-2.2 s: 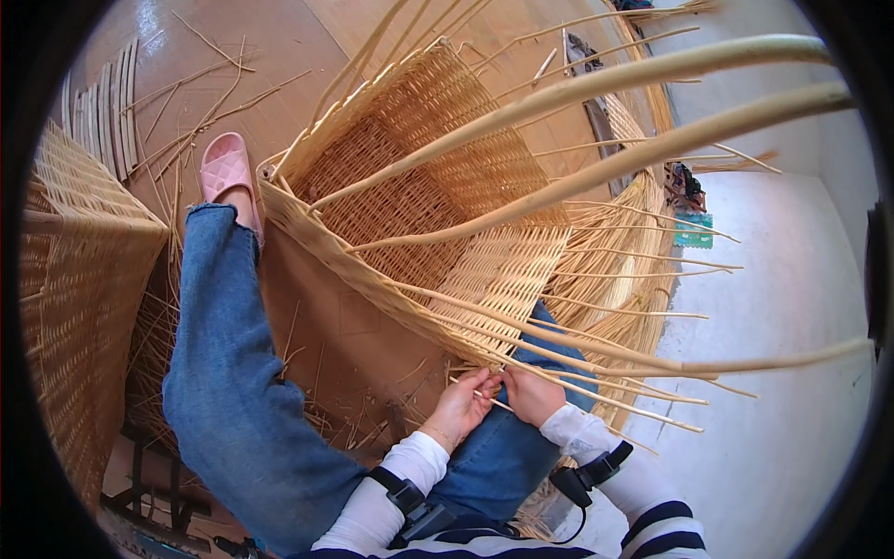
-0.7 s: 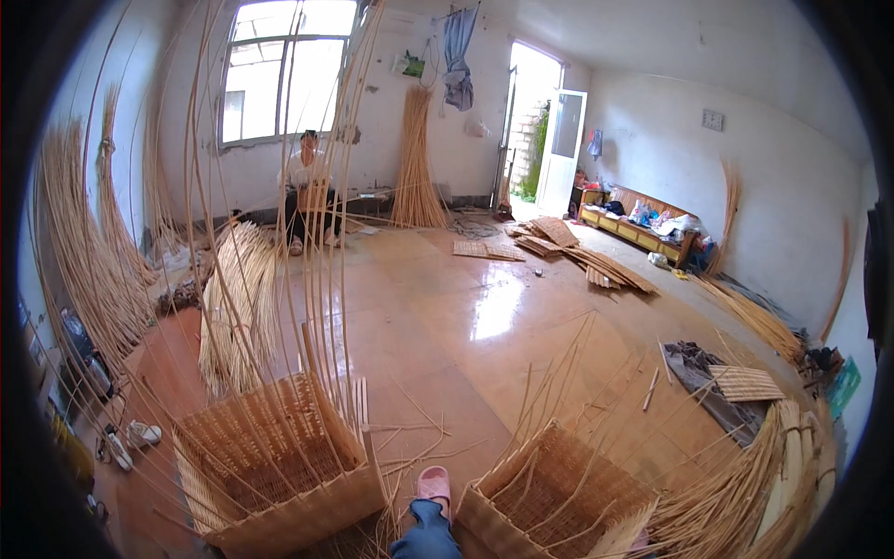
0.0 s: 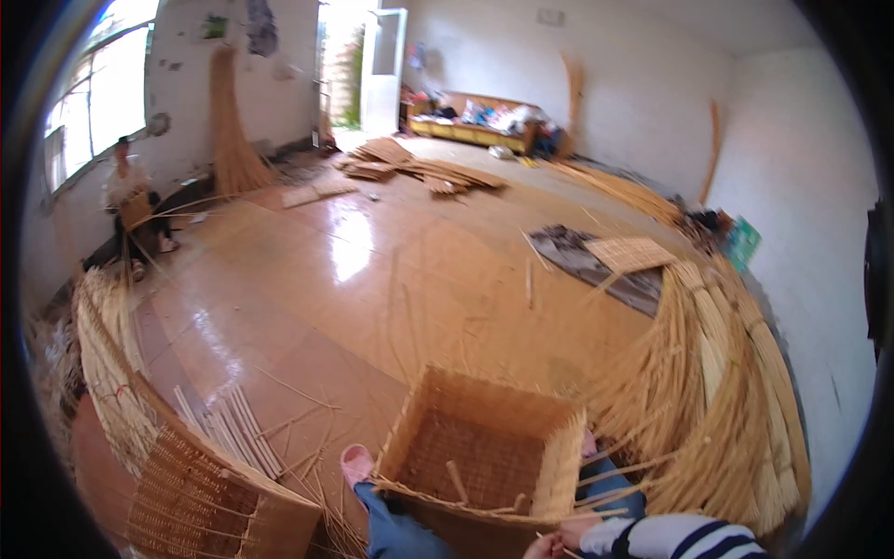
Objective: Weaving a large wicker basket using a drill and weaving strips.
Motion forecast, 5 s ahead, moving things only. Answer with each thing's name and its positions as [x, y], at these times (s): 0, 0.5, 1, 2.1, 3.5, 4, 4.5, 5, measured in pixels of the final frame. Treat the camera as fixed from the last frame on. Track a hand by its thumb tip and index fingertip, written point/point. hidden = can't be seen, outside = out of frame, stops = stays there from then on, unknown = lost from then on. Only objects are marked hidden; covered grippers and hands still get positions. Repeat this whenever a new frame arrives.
rectangular wicker basket with upright stakes: [482, 450] [495, 464] [495, 464] [499, 459] [486, 464] [485, 467] [489, 464] [495, 456]
single thin willow rod: [566, 549] outside outside [641, 524] [653, 526] [652, 531] [645, 523] [640, 520]
left hand: [556, 532]/[556, 536] [471, 533]/[471, 531] [486, 540]/[489, 540] [544, 533]/[557, 533] [560, 534]/[572, 533] stops
right hand: [562, 538]/[565, 537] [583, 497]/[587, 496] [533, 549]/[529, 537] [576, 534]/[581, 534] [572, 538]/[579, 533] [567, 536]/[576, 533] [567, 535]/[575, 531] [563, 543]/[573, 539]

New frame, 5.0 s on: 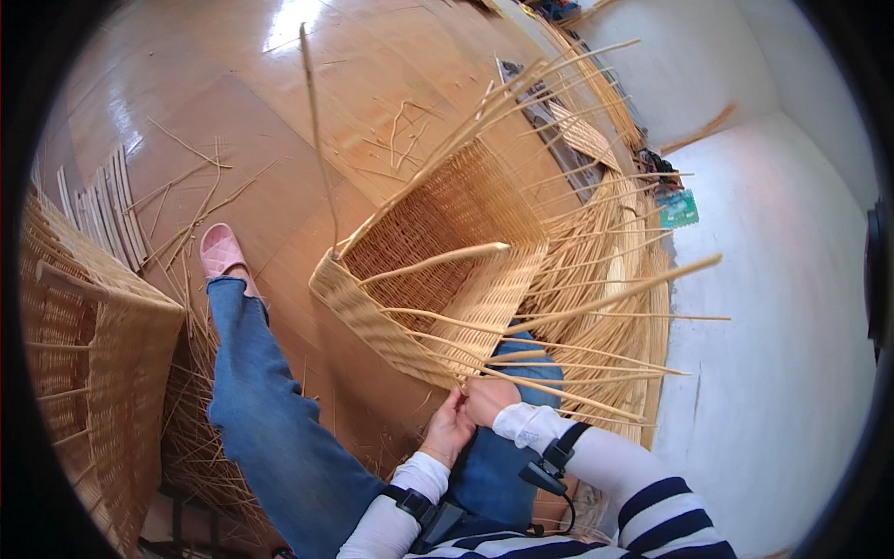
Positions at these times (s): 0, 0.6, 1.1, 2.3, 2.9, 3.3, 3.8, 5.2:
rectangular wicker basket with upright stakes: [430, 266] [444, 257] [435, 250] [409, 261] [400, 299] [402, 360] [386, 346] [399, 353]
single thin willow rod: [552, 402] [532, 406] hidden hidden hidden hidden hidden hidden
left hand: [454, 386]/[469, 384] [442, 400]/[445, 383] [421, 391]/[425, 376] [303, 369]/[303, 347] [273, 356]/[274, 342] [256, 355]/[237, 330] [252, 358]/[247, 327] [352, 339]/[375, 314]
right hand: [468, 402]/[477, 400] [463, 425]/[461, 422] [430, 371]/[419, 384] [477, 356]/[480, 346] [496, 339]/[505, 321] [535, 357]/[552, 333] [519, 450]/[507, 438] [491, 440]/[499, 443]

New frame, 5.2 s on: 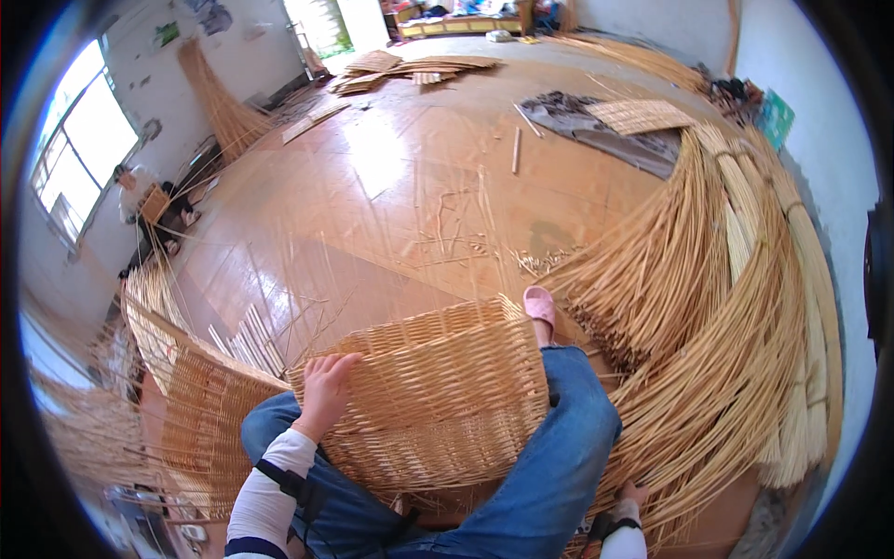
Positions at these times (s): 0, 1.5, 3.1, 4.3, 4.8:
rectangular wicker basket with upright stakes: [426, 394] [373, 395] [377, 398] [392, 398] [387, 394]
small dark knife: hidden [339, 351] [336, 350] [361, 347] [356, 347]
left hand: [344, 375]/[355, 357] [320, 336]/[324, 329] [329, 319]/[331, 334] [357, 327]/[356, 327] [342, 329]/[343, 334]
right hand: [630, 481]/[643, 482] [342, 353]/[357, 349] [339, 351]/[360, 353] [368, 347]/[385, 346] [361, 345]/[377, 345]

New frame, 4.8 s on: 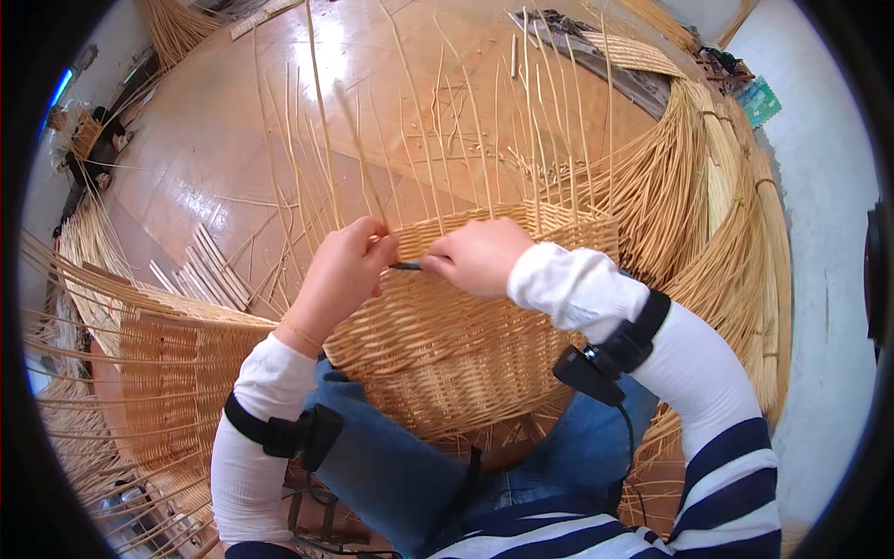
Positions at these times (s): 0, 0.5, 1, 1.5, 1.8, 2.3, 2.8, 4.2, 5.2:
rectangular wicker basket with upright stakes: [468, 328] [467, 322] [469, 318] [476, 313] [484, 309] [488, 307] [508, 311] [521, 302] [504, 306]
small dark knife: [409, 266] [454, 256] [453, 254] [498, 248] [493, 247] [490, 245] [533, 234] [564, 231] [671, 316]
left hand: [394, 241]/[387, 248] [448, 234]/[439, 232] [442, 235]/[431, 244] [493, 227]/[479, 212] [490, 224]/[478, 219] [494, 227]/[482, 225] [529, 216]/[513, 209] [564, 209]/[552, 210] [446, 234]/[446, 226]
right hand: [426, 264]/[435, 260] [474, 258]/[481, 256] [468, 256]/[477, 257] [519, 253]/[523, 250] [512, 250]/[515, 249] [504, 243]/[512, 248] [556, 239]/[557, 242] [586, 234]/[583, 234] [671, 325]/[667, 316]

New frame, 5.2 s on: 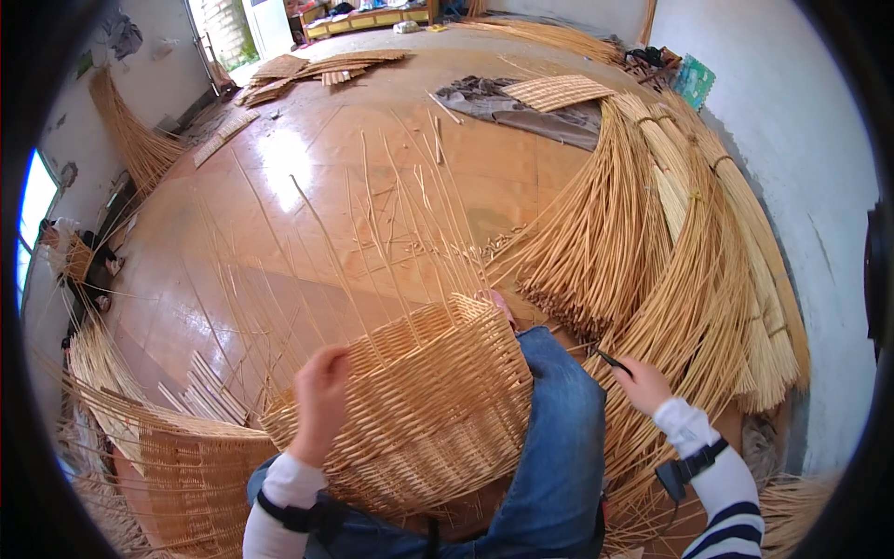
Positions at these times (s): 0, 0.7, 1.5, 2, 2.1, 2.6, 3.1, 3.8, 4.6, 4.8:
rectangular wicker basket with upright stakes: [412, 405] [403, 429] [395, 431] [396, 428] [396, 428] [399, 423] [402, 424] [398, 437] [405, 425] [404, 422]
left hand: [347, 358]/[348, 350] [354, 479]/[354, 455] [373, 478]/[367, 467] [380, 480]/[382, 466] [380, 480]/[379, 468] [384, 475]/[386, 471] [386, 466]/[380, 465] [379, 478]/[377, 472] [384, 473]/[379, 472] [388, 474]/[385, 471]
right hand: [615, 374]/[612, 364] [533, 435]/[529, 417] [431, 428]/[420, 416] [403, 502]/[400, 490] [422, 469]/[416, 466] [436, 407]/[447, 390] [337, 355]/[318, 296] [357, 307]/[360, 308] [472, 371]/[478, 332] [520, 384]/[532, 373]

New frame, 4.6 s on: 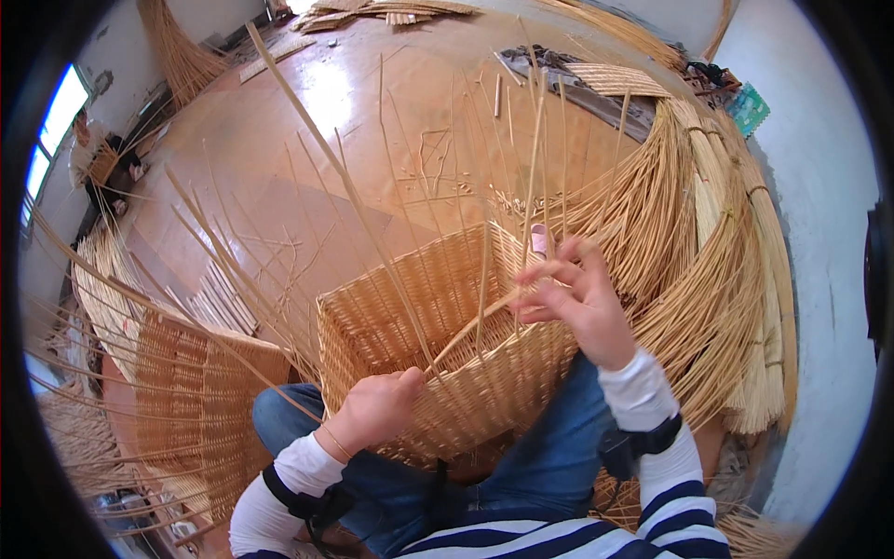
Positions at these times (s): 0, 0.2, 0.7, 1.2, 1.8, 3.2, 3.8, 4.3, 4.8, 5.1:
rectangular wicker basket with upright stakes: [447, 342] [446, 340] [449, 343] [448, 343] [446, 343] [469, 333] [465, 341] [463, 339] [454, 339] [450, 343]
left hand: [415, 391]/[409, 389] [418, 393]/[414, 390] [448, 384]/[427, 386] [447, 382]/[429, 380] [472, 374]/[448, 364] [478, 373]/[449, 365] [476, 363]/[482, 333] [482, 361]/[467, 348] [504, 351]/[465, 326] [513, 356]/[463, 331]
right hand: [551, 282]/[557, 250] [567, 320]/[578, 313] [579, 330]/[587, 324] [424, 341]/[420, 301] [542, 314]/[555, 303] [520, 323]/[518, 315] [468, 322]/[467, 264] [520, 327]/[517, 324] [482, 237]/[480, 192] [497, 225]/[509, 169]

